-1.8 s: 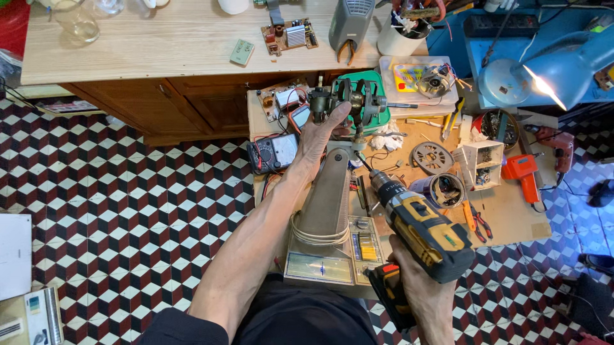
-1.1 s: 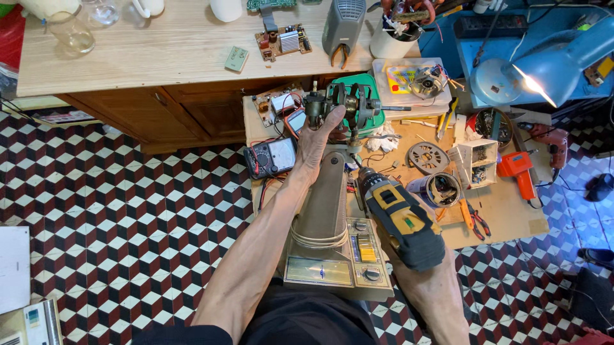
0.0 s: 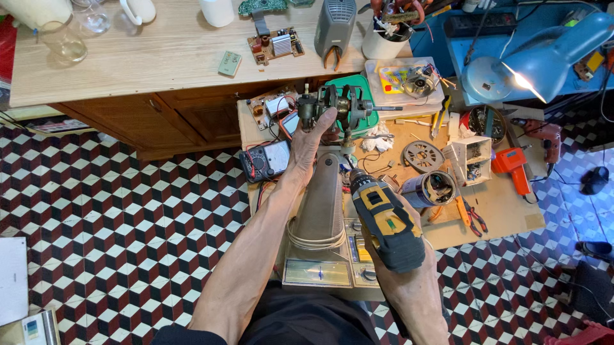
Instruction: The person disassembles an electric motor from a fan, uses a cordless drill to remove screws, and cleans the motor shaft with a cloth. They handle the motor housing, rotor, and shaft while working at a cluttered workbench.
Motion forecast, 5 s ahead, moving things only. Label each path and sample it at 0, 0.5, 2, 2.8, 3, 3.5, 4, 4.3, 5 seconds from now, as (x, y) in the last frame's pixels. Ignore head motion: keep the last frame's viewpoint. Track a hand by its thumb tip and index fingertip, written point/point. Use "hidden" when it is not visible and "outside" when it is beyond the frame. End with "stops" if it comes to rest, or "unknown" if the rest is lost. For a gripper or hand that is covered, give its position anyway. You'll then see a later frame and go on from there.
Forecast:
yellow and black cordless drill: (386, 222) (391, 226) (480, 215) (488, 218) stops
table fan base with neck and buttons: (320, 234) (322, 233) (307, 244) (320, 249) (320, 247) (314, 253) (316, 255) (318, 253) (313, 236)
fan motor with gearbox: (341, 106) (344, 107) (322, 114) (338, 143) (341, 146) (342, 157) (386, 101) (422, 118) (482, 184)
left hand: (332, 118)/(330, 112) (335, 119)/(332, 115) (310, 121)/(311, 121) (321, 150)/(314, 134) (316, 155)/(318, 139) (335, 203)/(321, 159) (349, 220)/(341, 197) (350, 227)/(337, 209) (327, 258)/(323, 226)
right hand: (368, 245)/(383, 226) (369, 242)/(378, 229) (482, 206)/(477, 203) (354, 175)/(350, 165) (368, 192)/(379, 169) (343, 191)/(345, 128) (406, 138)/(409, 78) (443, 110)/(425, 115) (513, 184)/(487, 174)

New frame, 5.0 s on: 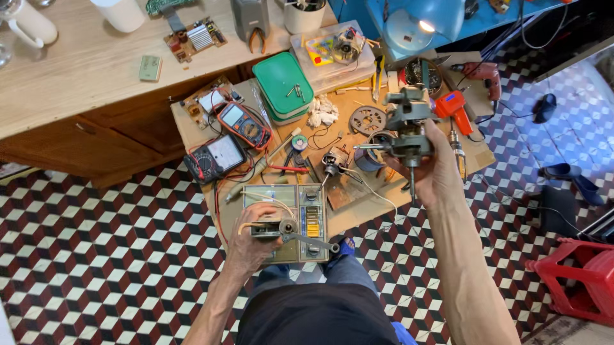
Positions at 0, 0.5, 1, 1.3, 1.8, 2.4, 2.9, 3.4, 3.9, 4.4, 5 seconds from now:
fan motor with gearbox: (408, 131) (451, 180) (453, 198) (427, 191) (393, 191) (393, 187) (397, 190) (395, 188) (397, 188) (399, 190) (430, 187)
motor stator with copper windings: (336, 158) (336, 158) (336, 158) (336, 158) (342, 158) (350, 160) stops
grey metal motor end housing: (331, 168) (331, 168) (331, 168) (331, 168) (337, 166) (344, 168) (344, 170) (343, 170) (343, 173) (341, 172) (341, 178)
left hand: (286, 241)/(272, 212) (289, 264)/(271, 265) (361, 176)/(352, 191) (350, 185)/(345, 185) (353, 181)/(352, 185) (362, 183)/(361, 189) (365, 185)/(363, 190) (365, 185)/(361, 188) (365, 186)/(362, 190) (350, 186)/(339, 187) (362, 164)/(335, 157)
right hand: (431, 124)/(413, 120) (478, 181)/(443, 180) (472, 201)/(444, 199) (440, 192)/(419, 192) (403, 190)/(389, 192) (402, 189)/(388, 190) (405, 191)/(391, 192) (401, 190)/(390, 192) (402, 190)/(392, 191) (404, 191)/(398, 194) (442, 192)/(424, 189)

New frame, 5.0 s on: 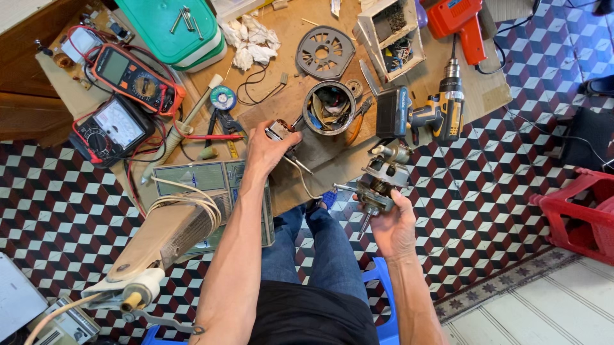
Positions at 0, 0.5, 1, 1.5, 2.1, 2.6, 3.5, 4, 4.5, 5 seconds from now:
fan motor with gearbox: (382, 179) (386, 176) (409, 194) (338, 176) hidden hidden hidden (251, 191) stops
motor stator with copper windings: (281, 134) (278, 145) (270, 158) (258, 204) (233, 225) (260, 286) (332, 287) (342, 262) (341, 240) (337, 249)
grey metal motor end housing: (273, 157) (277, 161) (279, 173) (280, 221) (271, 228) (282, 271) hidden hidden hidden hidden
metal rotor with shaft: hidden hidden hidden hidden hidden (257, 269) (347, 276) (351, 254) (345, 235) (345, 247)
left hand: (298, 138)/(268, 123) (292, 140)/(268, 134) (263, 156)/(267, 149) (218, 222)/(250, 194) (207, 243)/(228, 210) outside/(209, 217) outside/(302, 241) (321, 334)/(307, 214) (263, 260)/(315, 210) (256, 229)/(342, 199)
right hand: (394, 192)/(377, 179) (405, 186)/(383, 173) (418, 205)/(410, 188) (339, 192)/(339, 168) (354, 213)/(351, 197) (309, 340)/(310, 214) outside/(344, 247) (325, 331)/(356, 224) (321, 284)/(380, 208) (315, 285)/(370, 219)

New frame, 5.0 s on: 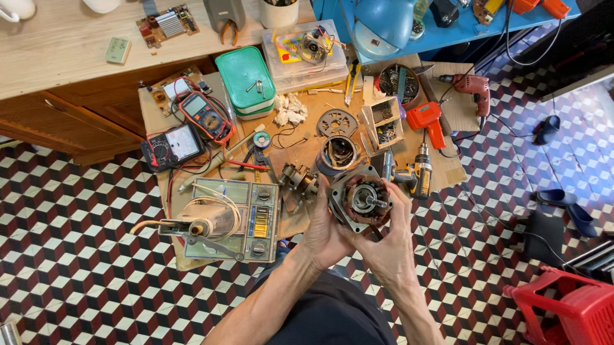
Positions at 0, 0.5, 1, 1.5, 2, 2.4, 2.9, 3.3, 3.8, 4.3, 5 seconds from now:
motor stator with copper windings: (361, 199) (381, 199) (395, 200) (394, 208) (398, 211) (385, 204) (350, 200) (335, 195) (328, 191) (336, 174) (334, 168)
grey metal motor end housing: hidden (364, 202) (381, 200) (380, 209) (385, 214) (370, 205) (331, 194) (313, 193) (309, 187) (314, 180) (314, 172)
metal rotor with shaft: (366, 199) (395, 203) hidden hidden hidden hidden (356, 200) (344, 195) (338, 189) (360, 175) (365, 172)
left hand: (317, 178)/(365, 175) (352, 180)/(386, 183) (355, 193)/(368, 178) (357, 207)/(361, 185) (362, 218)/(368, 185) (345, 204)/(359, 192) (336, 200)/(352, 195) (313, 195)/(337, 184) (314, 193)/(332, 186) (331, 199)/(335, 179) (333, 188)/(336, 175)
right hand: (341, 229)/(382, 181) (379, 220)/(415, 170) (398, 216)/(397, 176) (401, 226)/(394, 181) (403, 243)/(398, 186) (385, 225)/(392, 182) (393, 174)/(373, 170) (379, 197)/(377, 188) (355, 195)/(362, 189) (373, 178)/(377, 196) (384, 176)/(381, 182)

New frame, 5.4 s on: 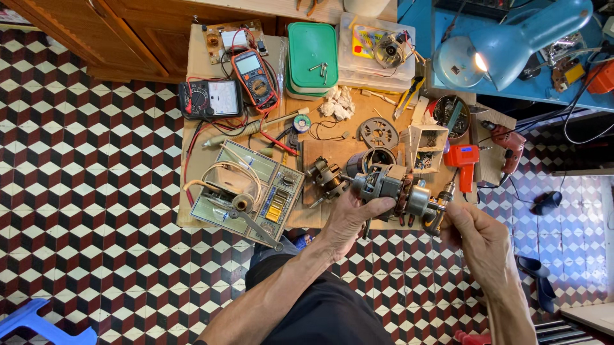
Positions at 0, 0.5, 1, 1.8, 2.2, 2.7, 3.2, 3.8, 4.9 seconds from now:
motor stator with copper windings: (394, 188) (386, 181) (383, 185) (404, 176) (400, 170) (345, 179) (347, 185) (353, 183) (367, 174)
grey metal motor end housing: (370, 184) (363, 178) (360, 181) (382, 171) (379, 171) (328, 182) (343, 206) (349, 204) (348, 177)
metal rotor with shaft: (418, 200) (423, 201) (419, 207) (441, 188) (481, 174) (463, 181) (444, 193) (428, 193) (413, 190)
left hand: (387, 211)/(387, 191) (383, 202)/(381, 183) (381, 205)/(378, 188) (406, 188)/(392, 172) (403, 183)/(388, 171) (341, 192)/(330, 178) (342, 196)/(331, 179) (349, 192)/(337, 176) (361, 184)/(356, 171)
right hand: (456, 208)/(443, 228) (470, 202)/(453, 234) (402, 222)/(424, 198) (438, 199)/(438, 177) (480, 191)/(479, 165) (463, 177)/(464, 174) (437, 187)/(442, 189) (421, 184)/(422, 187) (404, 189)/(397, 155)

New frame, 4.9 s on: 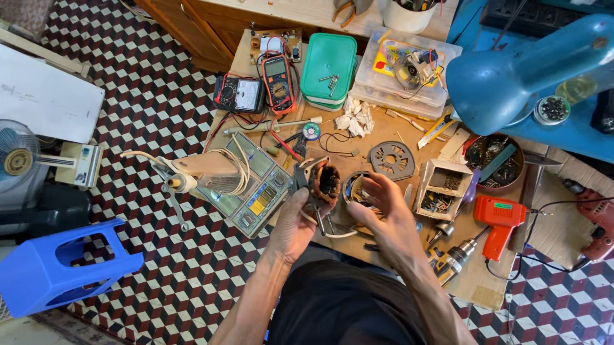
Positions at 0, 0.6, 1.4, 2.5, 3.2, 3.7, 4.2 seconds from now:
motor stator with copper windings: (322, 183) (340, 187) (352, 185) (609, 307) (491, 288) (488, 285) (490, 282)
grey metal motor end housing: (301, 181) (311, 184) (310, 186) (271, 235) (401, 209) (391, 189) (391, 163)
left hand: (306, 190)/(318, 178) (314, 193)/(319, 173) (305, 190)/(314, 181) (264, 232)/(280, 221) (379, 195)/(404, 204) (364, 176)/(407, 187) (366, 147)/(404, 162)
right hand: (352, 209)/(373, 175) (342, 191)/(349, 164) (359, 176)/(365, 170) outside (475, 279)/(510, 282) (471, 276)/(507, 277) (492, 279)/(516, 283)

